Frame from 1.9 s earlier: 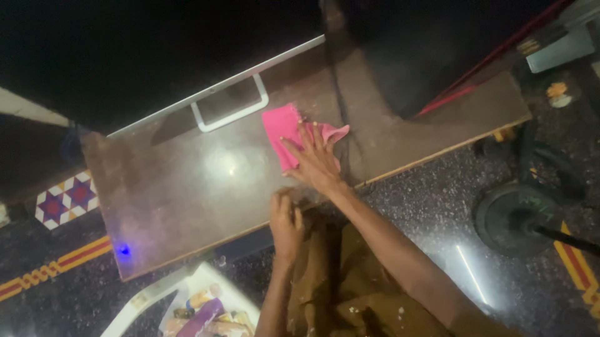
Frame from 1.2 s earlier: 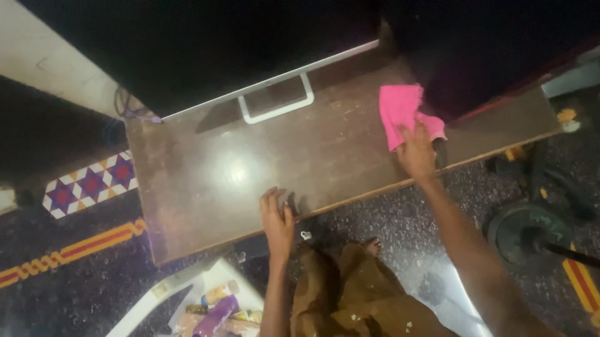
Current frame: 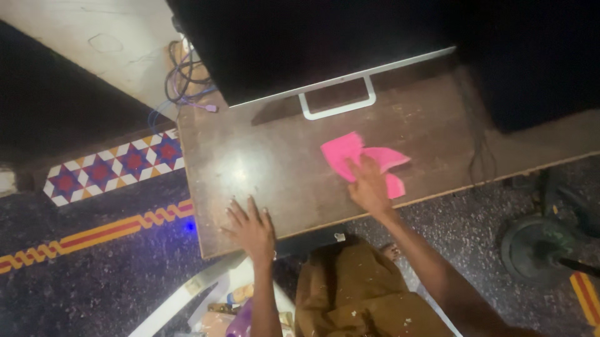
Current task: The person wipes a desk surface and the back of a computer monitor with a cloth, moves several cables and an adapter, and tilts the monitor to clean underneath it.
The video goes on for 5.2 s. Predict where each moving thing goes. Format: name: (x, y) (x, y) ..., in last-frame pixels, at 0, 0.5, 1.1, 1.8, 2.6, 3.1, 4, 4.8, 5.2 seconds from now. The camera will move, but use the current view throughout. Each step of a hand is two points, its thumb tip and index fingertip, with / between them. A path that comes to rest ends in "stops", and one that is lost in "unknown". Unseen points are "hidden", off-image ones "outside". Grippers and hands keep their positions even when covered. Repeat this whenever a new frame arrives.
pink cloth: (358, 161) (343, 164) (359, 155) (344, 165) (350, 163) (335, 166) hidden hidden hidden
white plastic chair: (211, 300) (211, 300) (211, 300) (211, 300) (211, 300) (211, 300) outside outside outside
left hand: (264, 209)/(248, 196) (226, 217)/(206, 212) (230, 207)/(211, 195) (226, 214)/(209, 202) (235, 212)/(215, 200) (236, 200)/(216, 187) outside outside outside
right hand: (352, 186)/(346, 160) (338, 181)/(335, 161) (350, 170)/(351, 150) (338, 179)/(337, 162) (344, 176)/(345, 159) (337, 179)/(335, 164) (168, 229)/(131, 218) (109, 277)/(88, 279) (96, 302)/(90, 298)

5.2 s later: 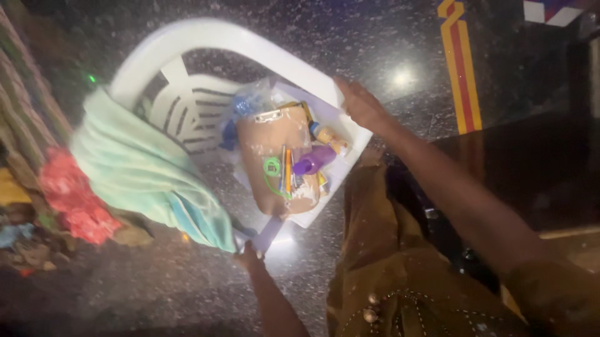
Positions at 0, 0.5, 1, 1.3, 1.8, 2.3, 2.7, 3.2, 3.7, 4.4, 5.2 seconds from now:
white plastic chair: (230, 136) outside stops
left hand: (248, 235)/(237, 241) (288, 184)/(267, 173) (507, 244)/(544, 234) (538, 260)/(575, 240) (546, 260)/(593, 243) (535, 242)/(593, 241) (544, 189)/(581, 206) outside outside outside outside
right hand: (341, 90)/(336, 77) (454, 209)/(440, 179) (581, 286)/outside (579, 269)/outside outside outside outside outside outside outside outside

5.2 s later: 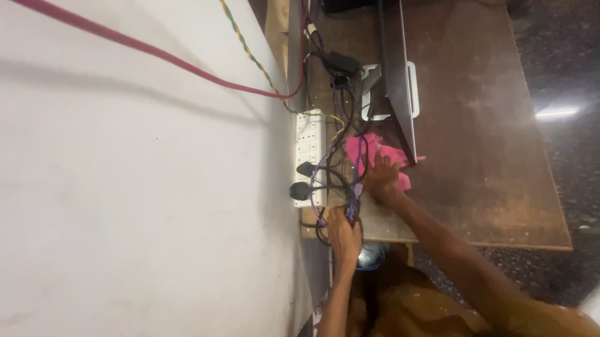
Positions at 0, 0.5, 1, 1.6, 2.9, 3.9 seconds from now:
pink cloth: (377, 157) (368, 178) (369, 207) (422, 218) (458, 136) (451, 192)
left hand: (357, 221)/(344, 209) (357, 221)/(345, 209) (360, 222)/(348, 210) (365, 225)/(353, 209) (361, 226)/(351, 213) (338, 226)/(319, 212)
right hand: (365, 177)/(367, 153) (364, 203)/(367, 195) (364, 236)/(359, 222) (414, 247)/(402, 225) (424, 145)/(432, 126) (439, 206)/(439, 191)

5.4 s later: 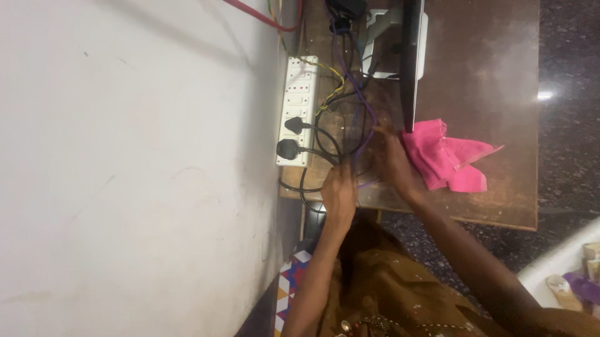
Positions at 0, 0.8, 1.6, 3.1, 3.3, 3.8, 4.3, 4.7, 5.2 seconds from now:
bunch of black, purple and blue cables: (342, 145) (349, 154) (349, 155) (359, 155) (359, 156) (359, 157) (357, 166) stops
left hand: (354, 173)/(346, 159) (372, 183)/(368, 181) (369, 184)/(364, 175) (343, 177)/(347, 158) (353, 175)/(352, 170) (374, 179)/(371, 178) (372, 196)/(365, 190) (374, 195)/(370, 187) (372, 196)/(366, 185)
right hand: (378, 155)/(377, 141) (416, 177)/(410, 167) (392, 171)/(388, 162) (433, 160)/(434, 139) (434, 158)/(436, 138) (402, 192)/(405, 185) (388, 194)/(390, 192) (386, 196)/(387, 195) (411, 184)/(410, 186)

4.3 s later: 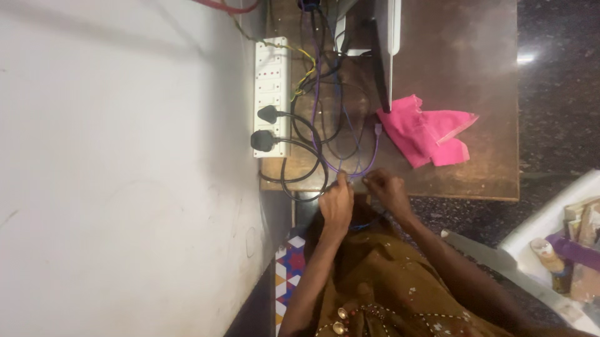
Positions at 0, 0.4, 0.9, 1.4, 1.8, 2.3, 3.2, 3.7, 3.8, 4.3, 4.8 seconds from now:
bunch of black, purple and blue cables: (333, 154) (334, 157) (331, 157) (330, 162) (330, 163) (324, 158) (323, 152) (324, 146) (321, 144) (319, 138) (327, 140)
left hand: (350, 184)/(343, 178) (351, 183)/(347, 176) (349, 185)/(342, 173) (392, 227)/(384, 199) (369, 212)/(370, 197) (369, 170)/(380, 167) (352, 170)/(358, 170) (361, 200)/(352, 186) (352, 196)/(339, 176) (348, 196)/(341, 172) (358, 176)/(360, 154)
right hand: (366, 181)/(368, 179) (364, 183)/(366, 181) (387, 169)/(387, 171) (413, 125)/(415, 124) (405, 104)/(410, 99) (360, 137)/(358, 130) (364, 178)/(362, 172) (352, 134)/(357, 132) (347, 126)/(354, 122) (343, 113)/(342, 106) (396, 143)/(402, 114)

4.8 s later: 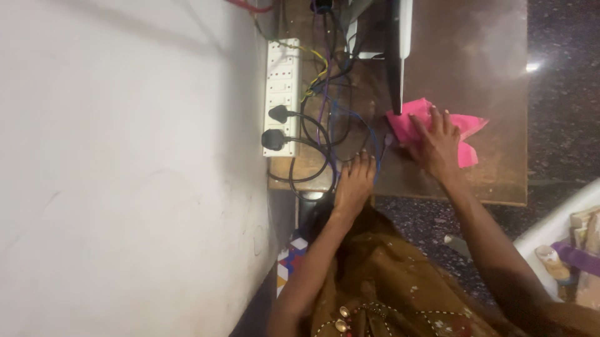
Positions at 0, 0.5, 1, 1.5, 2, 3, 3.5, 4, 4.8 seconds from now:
pink cloth: (433, 129) (446, 135) (458, 125) (459, 129) (412, 140) (356, 86) (338, 57) (345, 83) (341, 132)
bunch of black, purple and blue cables: (337, 140) (336, 135) (335, 127) (333, 129) (334, 125) (326, 97) (328, 93) (330, 106) (327, 109)
left hand: (367, 177)/(371, 155) (368, 181)/(354, 141) (367, 160)/(346, 124) (351, 142)/(349, 139) (350, 141)/(348, 140) (340, 125)/(332, 116) (339, 124)/(336, 119) (340, 127)/(338, 116) (351, 129)/(348, 124)
right hand: (406, 144)/(413, 116) (410, 151)/(418, 126) (423, 143)/(426, 122) (428, 153)/(424, 129) (390, 167)/(386, 143) (324, 114)/(331, 87) (309, 93)/(310, 73) (324, 112)/(320, 95) (329, 169)/(327, 147)

